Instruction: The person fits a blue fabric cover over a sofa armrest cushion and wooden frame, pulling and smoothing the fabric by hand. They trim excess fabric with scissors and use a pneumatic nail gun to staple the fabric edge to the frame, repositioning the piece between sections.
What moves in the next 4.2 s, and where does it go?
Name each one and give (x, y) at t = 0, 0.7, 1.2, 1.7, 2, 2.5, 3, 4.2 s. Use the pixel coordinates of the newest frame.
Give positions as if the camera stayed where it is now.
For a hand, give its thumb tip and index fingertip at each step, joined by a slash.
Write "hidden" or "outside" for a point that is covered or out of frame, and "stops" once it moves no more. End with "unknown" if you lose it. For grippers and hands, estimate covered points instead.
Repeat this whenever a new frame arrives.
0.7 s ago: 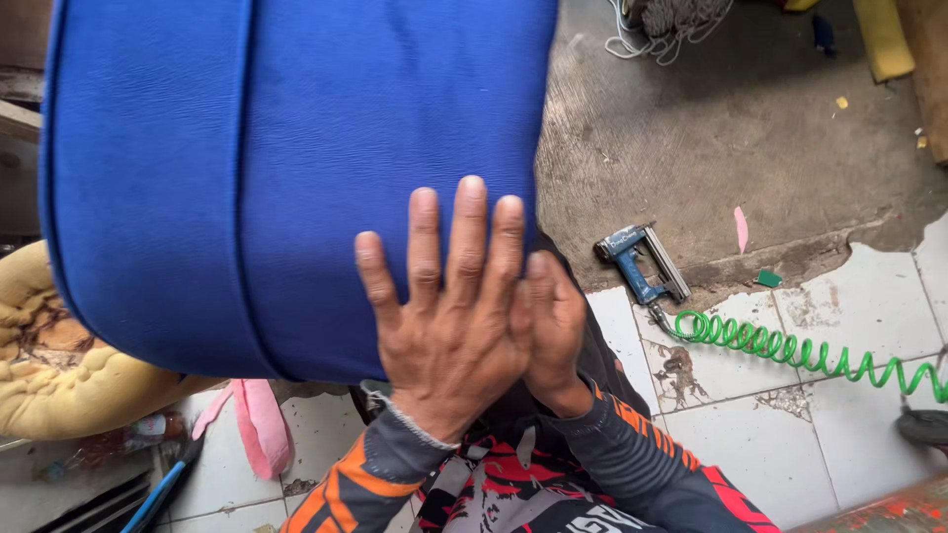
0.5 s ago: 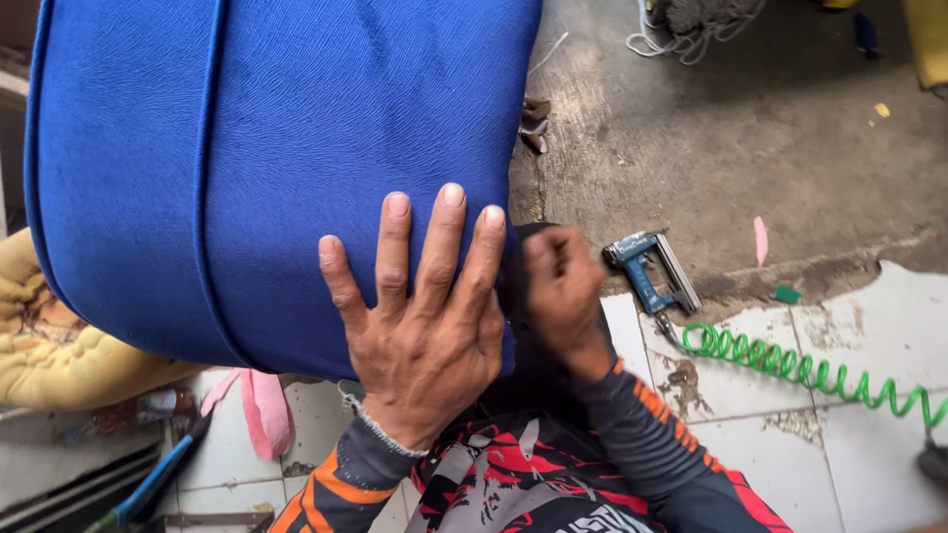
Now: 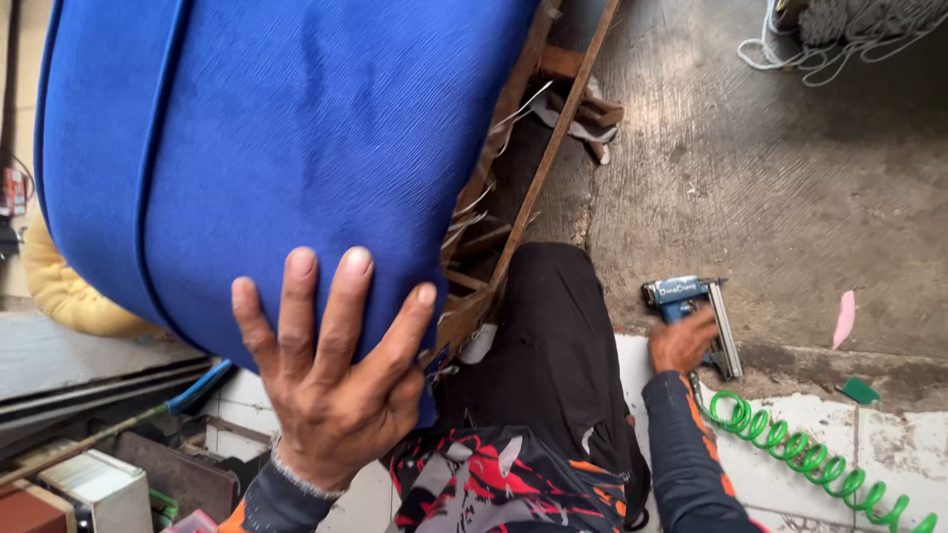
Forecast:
blue fabric-covered sofa armrest: (289, 160) (287, 176) (284, 176) (292, 166) (285, 178) (275, 202) (276, 194) (300, 131)
blue pneumatic nail gun: (689, 311) (550, 327) (539, 322) (536, 345) (530, 355) (533, 377) (534, 388) (577, 223)
left hand: (407, 341)/(429, 292) (410, 340)/(412, 281) (417, 343)/(419, 287) (425, 340)/(426, 300) (425, 335)/(422, 318) (425, 343)/(425, 360) (428, 348)/(420, 381) (417, 334)/(436, 340)
right hand: (660, 316)/(708, 296) (525, 342)/(517, 306) (513, 326)/(502, 292) (516, 346)/(503, 308) (514, 355)/(497, 315) (517, 363)/(504, 327) (517, 376)/(507, 343) (547, 259)/(538, 237)

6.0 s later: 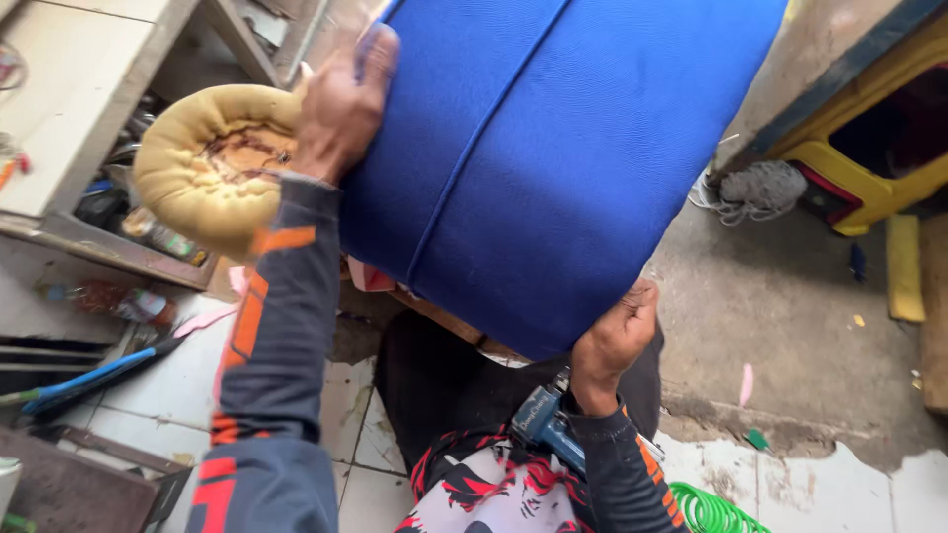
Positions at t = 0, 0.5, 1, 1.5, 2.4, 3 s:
blue fabric-covered sofa armrest: (548, 155) (492, 162) (496, 144) (494, 149) (483, 155) (481, 170)
blue pneumatic nail gun: (551, 422) (551, 422) (563, 412) (658, 347) (641, 347) (649, 350)
left hand: (408, 42)/outside (595, 289)/(611, 233) (568, 298)/(607, 267) (566, 295)/(588, 269) (556, 299)/(555, 302) (563, 304)/(565, 298)
right hand: (640, 282)/(614, 280) (615, 288)/(573, 285) (548, 454)/(549, 413) (636, 396)/(635, 362) (613, 345)/(616, 314) (626, 342)/(625, 318)

